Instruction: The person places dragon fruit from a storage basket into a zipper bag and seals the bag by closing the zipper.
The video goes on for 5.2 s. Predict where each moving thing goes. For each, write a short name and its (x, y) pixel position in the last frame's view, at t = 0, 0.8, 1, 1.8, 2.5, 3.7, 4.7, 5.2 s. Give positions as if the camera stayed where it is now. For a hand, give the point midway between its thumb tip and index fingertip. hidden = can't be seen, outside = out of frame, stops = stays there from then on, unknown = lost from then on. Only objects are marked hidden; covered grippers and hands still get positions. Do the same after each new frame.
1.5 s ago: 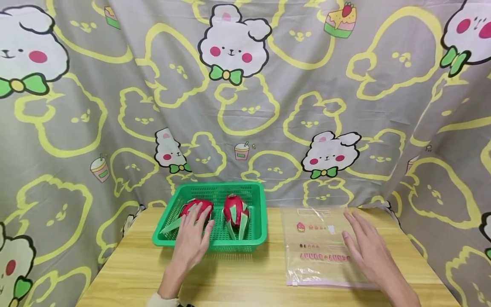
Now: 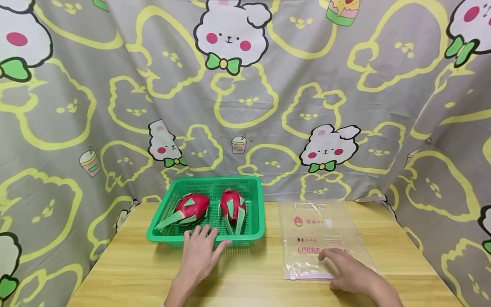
clear zipper bag: (322, 238) (323, 240) (323, 240) (320, 239) (321, 236) (343, 225) (353, 213) (357, 217)
right hand: (327, 278) (328, 275) (328, 274) (326, 265) (330, 253) (354, 238) (386, 232) (402, 229)

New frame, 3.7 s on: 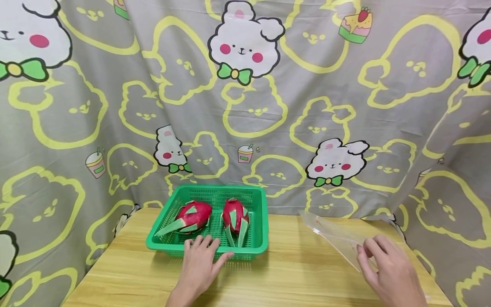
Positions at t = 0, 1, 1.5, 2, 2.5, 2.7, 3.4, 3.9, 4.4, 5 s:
clear zipper bag: (353, 241) (364, 230) (368, 234) (373, 236) (373, 237) (366, 238) (352, 233) (344, 233) (338, 232) (329, 233)
left hand: (226, 251) (225, 251) (226, 251) (226, 251) (228, 250) (233, 248) (274, 232) (302, 231) (320, 239) (311, 243)
right hand: (364, 256) (400, 252) (416, 249) (413, 246) (405, 253) (401, 248) (374, 240) (367, 239) (361, 239) (352, 238)

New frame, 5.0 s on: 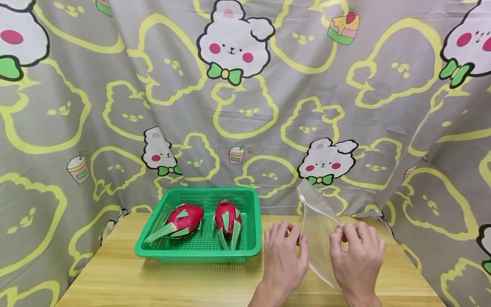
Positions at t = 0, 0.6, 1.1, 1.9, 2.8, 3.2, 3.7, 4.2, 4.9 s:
clear zipper bag: (322, 232) (317, 233) (317, 230) (316, 228) (307, 228) (303, 227) (312, 228) (316, 231) (310, 230)
left hand: (305, 243) (287, 231) (282, 230) (278, 229) (275, 226) (266, 224) (270, 226) (283, 234) (275, 228)
right hand: (345, 237) (353, 235) (357, 234) (359, 234) (339, 235) (339, 240) (351, 235) (351, 237) (334, 231)

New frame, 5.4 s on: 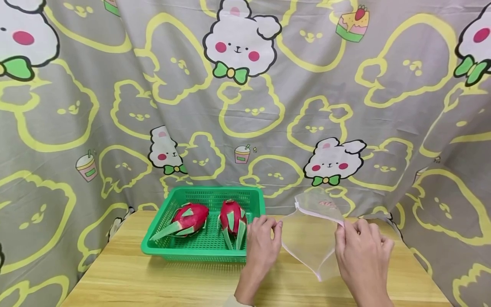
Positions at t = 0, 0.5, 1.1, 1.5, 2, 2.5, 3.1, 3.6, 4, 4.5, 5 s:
clear zipper bag: (316, 232) (317, 233) (323, 233) (325, 234) (330, 234) (330, 236) (333, 235) (336, 238) stops
left hand: (281, 230) (282, 231) (290, 237) (279, 229) (270, 204) (243, 179) (217, 176) (208, 189) (203, 207) (194, 217) (193, 222)
right hand: (345, 233) (347, 231) (354, 231) (359, 230) (364, 232) stops

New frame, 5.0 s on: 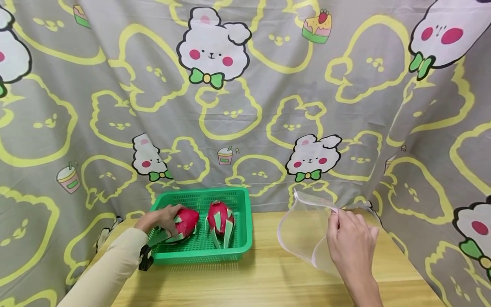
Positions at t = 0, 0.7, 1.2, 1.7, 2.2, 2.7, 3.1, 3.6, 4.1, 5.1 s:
red dragon fruit: (182, 223) (183, 223) (184, 222) (181, 217) (175, 205) (172, 198) (167, 195) (160, 198) (158, 198) (171, 198)

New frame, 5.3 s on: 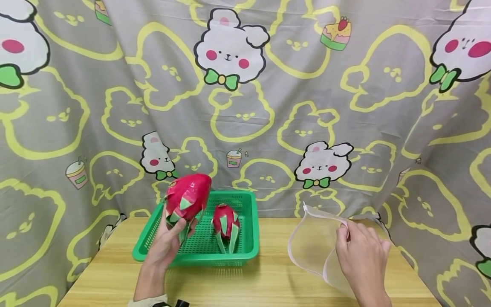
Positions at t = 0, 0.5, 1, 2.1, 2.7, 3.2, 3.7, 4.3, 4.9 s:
clear zipper bag: (322, 245) (321, 246) (322, 246) (321, 247) (319, 248) (318, 249) (316, 250) (317, 252) (316, 260)
red dragon fruit: (187, 199) (198, 199) (208, 203) (245, 222) (264, 234) (274, 244) (277, 242) (285, 253) (290, 259)
left hand: (182, 206) (182, 204) (195, 207) (234, 221) (252, 232) (264, 241) (263, 236) (272, 242) (285, 252)
right hand: (349, 236) (348, 237) (348, 236) (346, 236) (344, 237) (340, 237) (336, 238) (331, 237) (320, 232)

